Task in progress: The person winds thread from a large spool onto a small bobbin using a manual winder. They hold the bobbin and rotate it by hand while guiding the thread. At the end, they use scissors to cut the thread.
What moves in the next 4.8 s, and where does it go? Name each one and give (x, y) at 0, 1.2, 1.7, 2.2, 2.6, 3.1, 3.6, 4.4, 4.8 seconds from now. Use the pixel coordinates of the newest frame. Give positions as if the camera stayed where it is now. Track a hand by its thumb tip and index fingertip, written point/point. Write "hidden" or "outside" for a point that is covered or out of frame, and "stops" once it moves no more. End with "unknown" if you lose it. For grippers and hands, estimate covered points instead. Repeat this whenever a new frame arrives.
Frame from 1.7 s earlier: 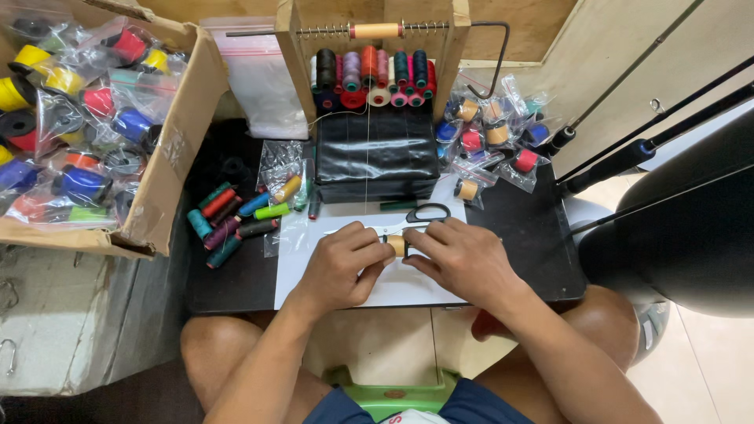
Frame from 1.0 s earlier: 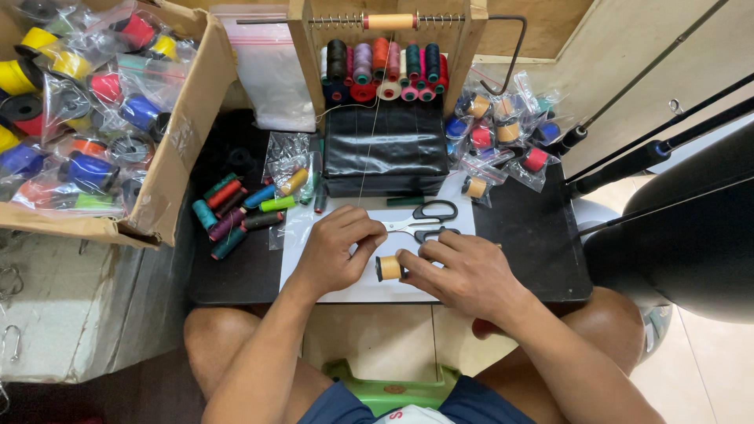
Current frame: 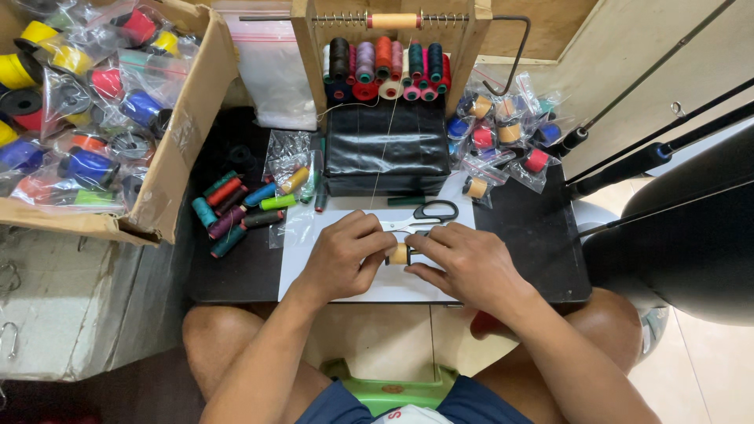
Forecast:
small black bobbin of tan thread: (398, 253) (398, 255) (394, 264) (407, 234) (390, 263) (407, 236) (390, 262) (395, 249) (395, 257)
left hand: (389, 242)/(395, 251) (392, 246)/(396, 252) (386, 231)/(391, 238) (394, 250)/(400, 255) (385, 235)/(389, 243) (389, 239)/(392, 245) (386, 235)/(388, 244) (388, 228)/(392, 236) (391, 231)/(394, 240)
right hand: (410, 261)/(410, 242) (414, 261)/(409, 245) (410, 268)/(405, 254) (423, 246)/(422, 227) (406, 269)/(402, 253) (417, 250)/(420, 227) (405, 267)/(402, 252) (404, 260)/(403, 229) (405, 266)/(404, 244)

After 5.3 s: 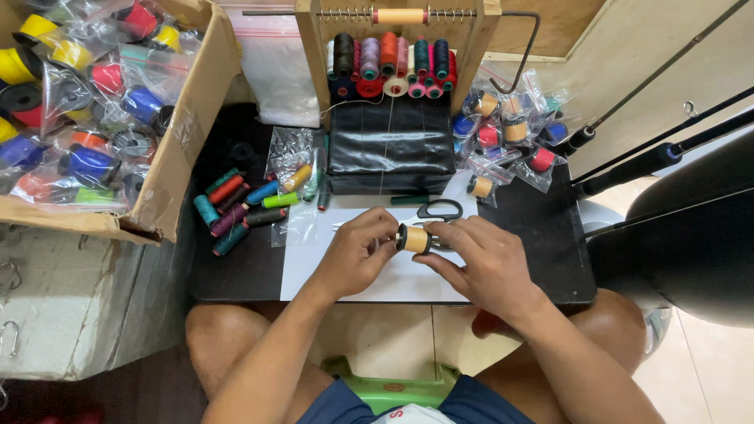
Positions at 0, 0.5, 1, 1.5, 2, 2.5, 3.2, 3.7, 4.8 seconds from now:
small black bobbin of tan thread: (413, 239) (401, 254) (414, 237) (403, 250) (398, 263) (421, 226) (396, 263) (421, 227) (395, 265)
left hand: (401, 242)/(404, 246) (396, 243)/(399, 249) (396, 242)/(399, 246) (392, 246)/(398, 254) (391, 238)/(392, 246) (401, 252)/(404, 255) (388, 237)/(391, 244) (404, 255)/(407, 258) (385, 231)/(390, 239)
right hand: (420, 254)/(423, 226) (412, 261)/(411, 243) (422, 252)/(424, 226) (411, 260)/(411, 240) (408, 272)/(406, 252) (426, 242)/(431, 217) (407, 270)/(404, 251) (427, 243)/(431, 217) (406, 275)/(402, 253)

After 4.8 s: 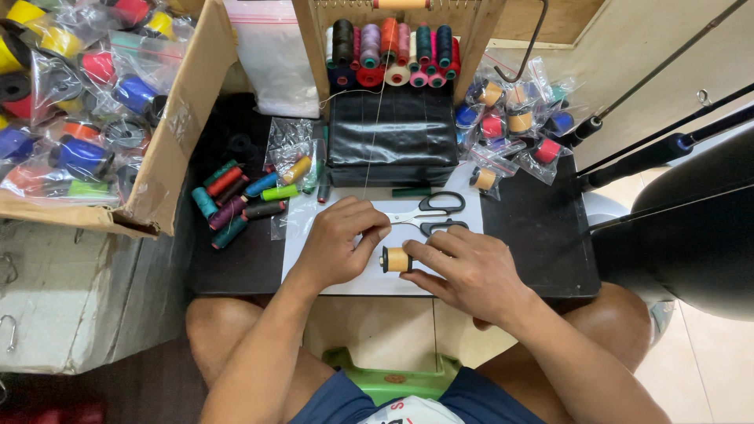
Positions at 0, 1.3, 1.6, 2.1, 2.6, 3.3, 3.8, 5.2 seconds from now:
small black bobbin of tan thread: (397, 259) (419, 228) (411, 235) (404, 255) (416, 225) (414, 240) (408, 244) (406, 257)
left hand: (387, 224)/(392, 232) (400, 239)/(403, 246) (396, 243)/(401, 250) (392, 231)/(399, 236) (397, 241)/(401, 249) (394, 228)/(400, 232) (400, 241)/(402, 246) (396, 230)/(399, 241)
right hand: (408, 268)/(404, 246) (425, 244)/(429, 218) (419, 246)/(419, 225) (413, 264)/(412, 242) (427, 237)/(428, 214) (420, 256)/(422, 228) (416, 255)/(417, 234) (415, 269)/(413, 241)

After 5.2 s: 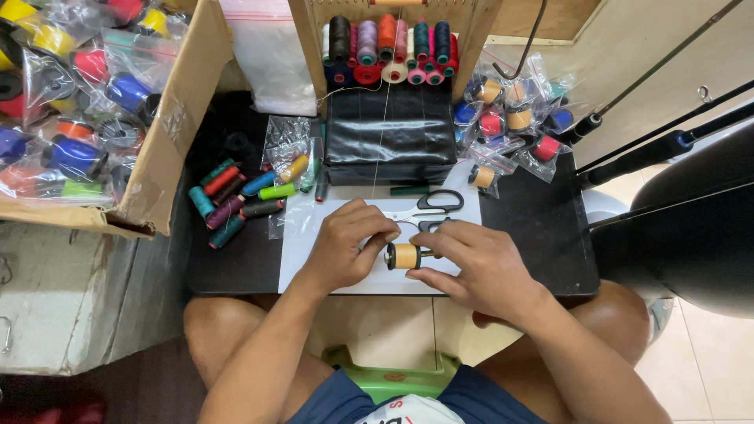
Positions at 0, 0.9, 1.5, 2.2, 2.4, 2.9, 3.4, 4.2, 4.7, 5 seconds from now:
small black bobbin of tan thread: (404, 256) (397, 261) (420, 222) (399, 256) (398, 260) (395, 267) (412, 227) (400, 253) (405, 233) (394, 251)
left hand: (394, 229)/(396, 239) (392, 232)/(395, 242) (403, 241)/(406, 248) (387, 240)/(401, 250) (391, 238)/(400, 250) (391, 228)/(396, 238) (402, 247)/(407, 252) (391, 233)/(397, 237) (394, 242)/(402, 250) (387, 235)/(395, 245)
right hand: (413, 267)/(411, 240) (407, 270)/(407, 247) (425, 238)/(430, 210) (410, 266)/(409, 241) (407, 269)/(408, 246) (407, 274)/(403, 255) (423, 240)/(425, 215) (407, 265)/(409, 239) (416, 244)/(415, 224) (405, 257)/(402, 239)

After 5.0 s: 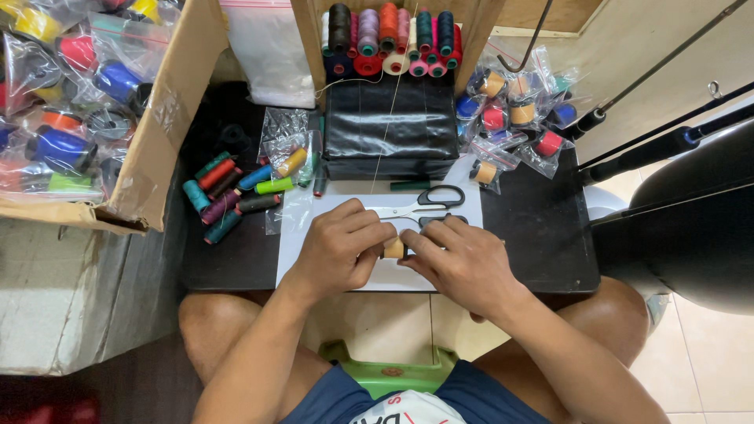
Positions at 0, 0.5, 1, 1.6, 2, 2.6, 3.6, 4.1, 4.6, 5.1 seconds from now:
small black bobbin of tan thread: (394, 247) (389, 256) (392, 259) (403, 235) (395, 247) (419, 217) (392, 261) (413, 219) (390, 258) (407, 243)
left hand: (387, 232)/(395, 241) (388, 230)/(393, 236) (387, 223)/(391, 228) (400, 238)/(402, 244) (396, 226)/(399, 236) (405, 233)/(406, 240) (393, 222)/(396, 229) (404, 242)/(407, 248) (390, 230)/(396, 237) (392, 229)/(399, 234)
right hand: (405, 254)/(402, 236) (402, 256)/(398, 245) (405, 260)/(398, 250) (412, 244)/(413, 223) (404, 255)/(405, 232) (421, 234)/(428, 203) (401, 269)/(403, 246) (421, 232)/(427, 207) (400, 266)/(405, 244) (413, 257)/(419, 227)

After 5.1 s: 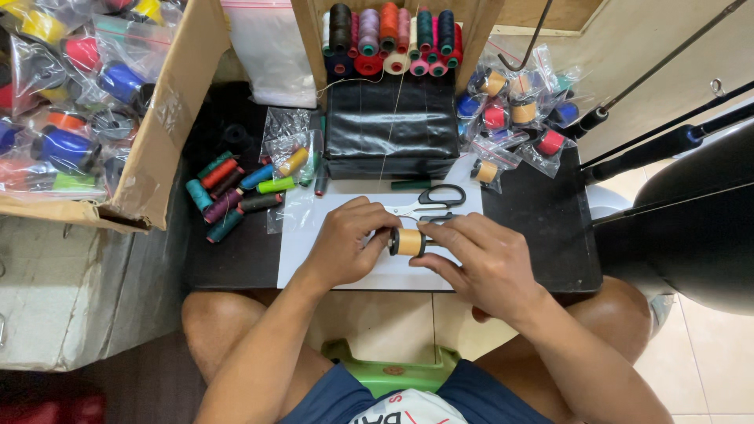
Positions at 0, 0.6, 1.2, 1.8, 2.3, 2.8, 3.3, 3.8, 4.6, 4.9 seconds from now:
small black bobbin of tan thread: (408, 241) (402, 247) (404, 248) (402, 234) (387, 260) (415, 217) (401, 249) (391, 256) (404, 226) (389, 256)
left hand: (394, 228)/(400, 233) (399, 239)/(405, 244) (391, 227)/(399, 234) (399, 242)/(404, 250) (389, 218)/(395, 225) (403, 240)/(406, 245) (395, 237)/(408, 237) (394, 218)/(397, 225) (398, 240)/(411, 246) (388, 224)/(394, 232)
right hand: (414, 256)/(420, 226) (406, 256)/(411, 235) (412, 261)/(415, 231) (408, 243)/(413, 223) (400, 266)/(398, 243) (422, 229)/(428, 202) (409, 255)/(413, 236) (401, 263)/(401, 238) (416, 237)/(420, 219) (399, 264)/(403, 242)

